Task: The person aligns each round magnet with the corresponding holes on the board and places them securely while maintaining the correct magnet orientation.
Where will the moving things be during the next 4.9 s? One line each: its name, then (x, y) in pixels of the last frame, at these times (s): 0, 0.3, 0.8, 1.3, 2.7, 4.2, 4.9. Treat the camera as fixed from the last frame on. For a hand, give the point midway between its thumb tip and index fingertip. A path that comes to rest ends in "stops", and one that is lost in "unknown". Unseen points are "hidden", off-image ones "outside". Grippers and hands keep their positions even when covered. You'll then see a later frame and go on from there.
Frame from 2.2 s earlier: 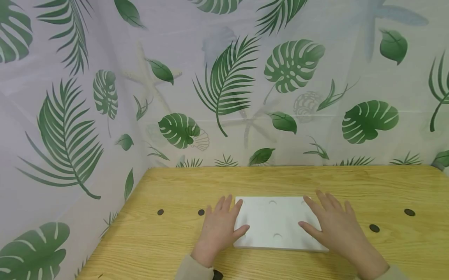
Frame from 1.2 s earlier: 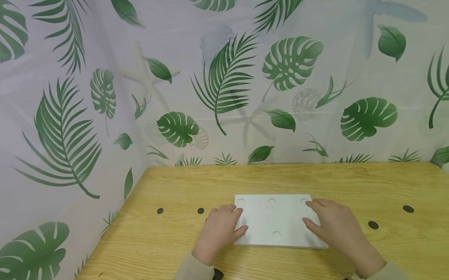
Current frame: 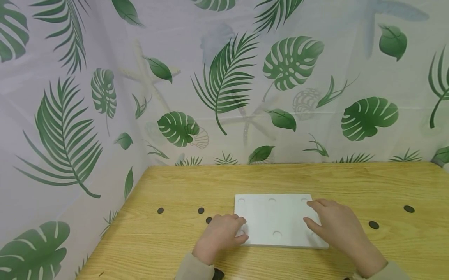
right hand: (306, 206) (305, 206) (305, 207) (305, 207) (306, 206) (319, 207) (330, 209)

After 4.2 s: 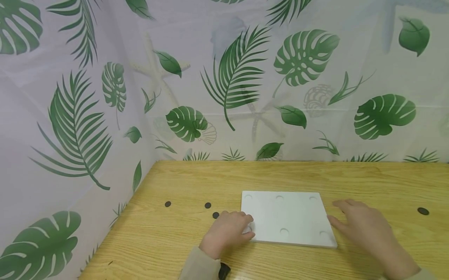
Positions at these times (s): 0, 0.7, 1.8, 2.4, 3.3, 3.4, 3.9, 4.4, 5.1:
right hand: (328, 207) (340, 209) (351, 212) (357, 214) (367, 215) (367, 215) (369, 214) stops

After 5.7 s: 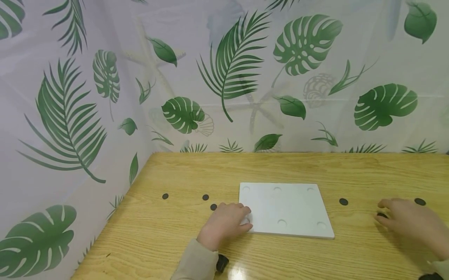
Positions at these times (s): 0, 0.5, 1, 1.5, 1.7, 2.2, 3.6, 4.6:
right hand: (371, 206) (374, 210) (374, 211) (374, 212) (373, 212) (372, 211) (371, 212) (369, 216)

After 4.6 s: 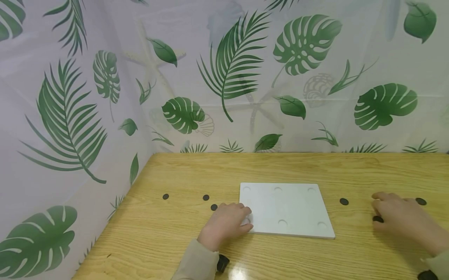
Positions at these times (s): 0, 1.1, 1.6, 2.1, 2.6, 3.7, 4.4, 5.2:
round black magnet: (378, 219) (374, 219) (370, 220) (367, 220) (363, 220) (350, 220) (341, 220) (331, 221)
right hand: (370, 215) (368, 214) (365, 215) (361, 215) (357, 215) (346, 215) (338, 215) (329, 216)

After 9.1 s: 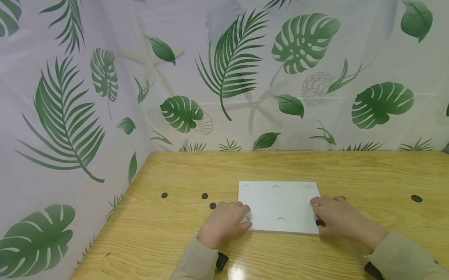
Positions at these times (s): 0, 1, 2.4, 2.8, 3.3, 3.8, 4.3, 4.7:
right hand: (319, 218) (319, 214) (325, 207) (324, 205) (327, 201) (332, 198) (335, 196) (337, 195)

